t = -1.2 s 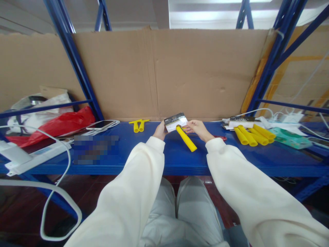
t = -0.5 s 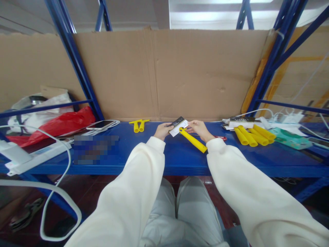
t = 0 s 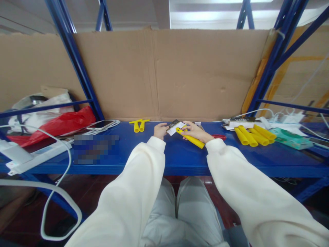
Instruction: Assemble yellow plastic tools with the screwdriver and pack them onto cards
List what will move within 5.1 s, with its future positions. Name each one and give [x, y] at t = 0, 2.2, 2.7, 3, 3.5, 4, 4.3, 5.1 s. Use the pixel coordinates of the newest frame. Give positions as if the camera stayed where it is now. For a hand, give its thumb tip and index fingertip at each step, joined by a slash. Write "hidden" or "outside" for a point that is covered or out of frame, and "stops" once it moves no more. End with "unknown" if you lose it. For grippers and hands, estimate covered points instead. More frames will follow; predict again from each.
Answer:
yellow scraper on a card: [186, 134] [242, 113] [247, 119] [250, 122] [254, 129] stops
yellow T-shaped scraper handle: [142, 125] [142, 125] [142, 125] [142, 125] [142, 125] [142, 125] [142, 125] [150, 126]
left hand: [171, 127]/[169, 122] [169, 127]/[170, 123] [169, 127]/[171, 123] [169, 127]/[171, 124] [169, 127]/[172, 124] [166, 128]/[169, 125] [156, 127]/[152, 122] [152, 130]/[152, 129]
right hand: [179, 133]/[180, 122] [241, 118]/[237, 115] unknown

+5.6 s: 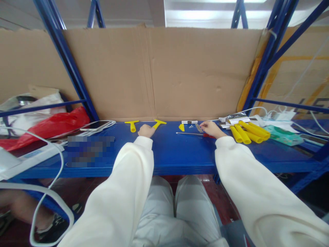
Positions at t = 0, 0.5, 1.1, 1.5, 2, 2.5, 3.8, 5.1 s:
yellow T-shaped scraper handle: [155, 127] [164, 129] [164, 129] [164, 129] [163, 129] [163, 129] [164, 133] [159, 135]
metal scraper blade: [198, 128] [198, 128] [198, 128] [198, 127] [198, 128] [197, 127] hidden [186, 124]
left hand: [154, 130]/[153, 131] [156, 129]/[159, 133] [154, 129]/[156, 132] [154, 129]/[156, 132] [152, 127]/[149, 129] [158, 132]/[163, 128] [156, 131]/[158, 131] [170, 134]/[172, 130]

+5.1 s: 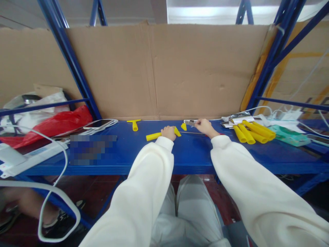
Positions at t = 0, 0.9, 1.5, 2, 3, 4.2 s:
yellow T-shaped scraper handle: [162, 134] [165, 132] [166, 132] [166, 132] [167, 133] [170, 133]
metal scraper blade: [190, 123] [181, 124] [182, 122] [183, 123] [184, 126] [190, 130]
left hand: [173, 133]/[175, 129] [174, 130]/[178, 124] [175, 129]/[180, 123] [177, 130]/[182, 124] [177, 132]/[185, 125] [180, 134]/[191, 130]
right hand: [196, 125]/[194, 126] [184, 127]/[184, 129] [181, 128]/[184, 128] [181, 129]/[186, 131] [182, 127]/[187, 130] [185, 123]/[190, 126]

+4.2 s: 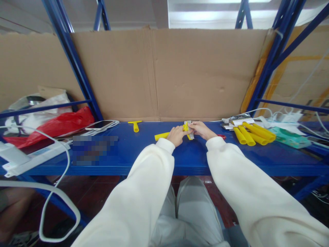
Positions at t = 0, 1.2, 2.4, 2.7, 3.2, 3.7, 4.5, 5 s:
metal scraper blade: [190, 131] [181, 129] [181, 131] [182, 131] [184, 132] stops
yellow clamp plate: hidden [185, 127] [186, 127] [188, 125] [191, 126] [193, 126] [193, 120] [186, 126]
left hand: [180, 135]/[191, 131] [176, 133]/[180, 129] [177, 134]/[181, 131] [178, 135]/[182, 131] [179, 135]/[183, 131] [179, 135]/[183, 132] [179, 135]/[184, 131] [179, 135]/[181, 125]
right hand: [185, 124]/[190, 127] [190, 129]/[187, 131] [187, 129]/[190, 127] [193, 122]/[193, 124] [194, 119]/[193, 121] [192, 121]/[193, 123] [193, 122]/[192, 124] [187, 126]/[190, 129]

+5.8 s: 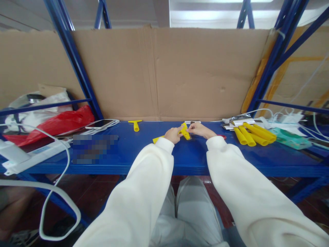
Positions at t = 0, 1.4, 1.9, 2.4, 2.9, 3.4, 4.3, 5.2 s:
left hand: [181, 135]/[184, 126] [181, 135]/[186, 131] [182, 136]/[186, 132] [182, 136]/[186, 132] [182, 136]/[186, 132] [183, 138]/[187, 133] stops
right hand: [186, 131]/[189, 132] [185, 132]/[188, 132] [198, 130]/[193, 128] [194, 128]/[190, 127] [194, 129]/[192, 130] [192, 128]/[190, 130] [187, 129]/[185, 131] [188, 129]/[185, 130]

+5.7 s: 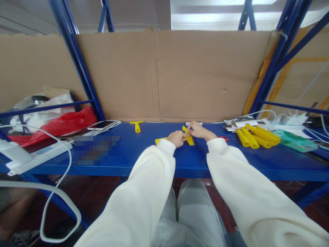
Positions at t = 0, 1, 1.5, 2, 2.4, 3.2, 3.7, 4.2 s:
left hand: [185, 139]/[189, 136] [184, 137]/[188, 135] [185, 137]/[189, 133] [183, 137]/[185, 129] [182, 137]/[185, 129] [182, 134]/[184, 126] [182, 136]/[184, 130] [183, 138]/[185, 133]
right hand: [189, 131]/[187, 131] [188, 127]/[186, 124] [186, 129]/[186, 126] [185, 135]/[184, 130] [185, 135]/[184, 130] [192, 124]/[192, 125] [197, 132]/[194, 129] [197, 130]/[193, 128]

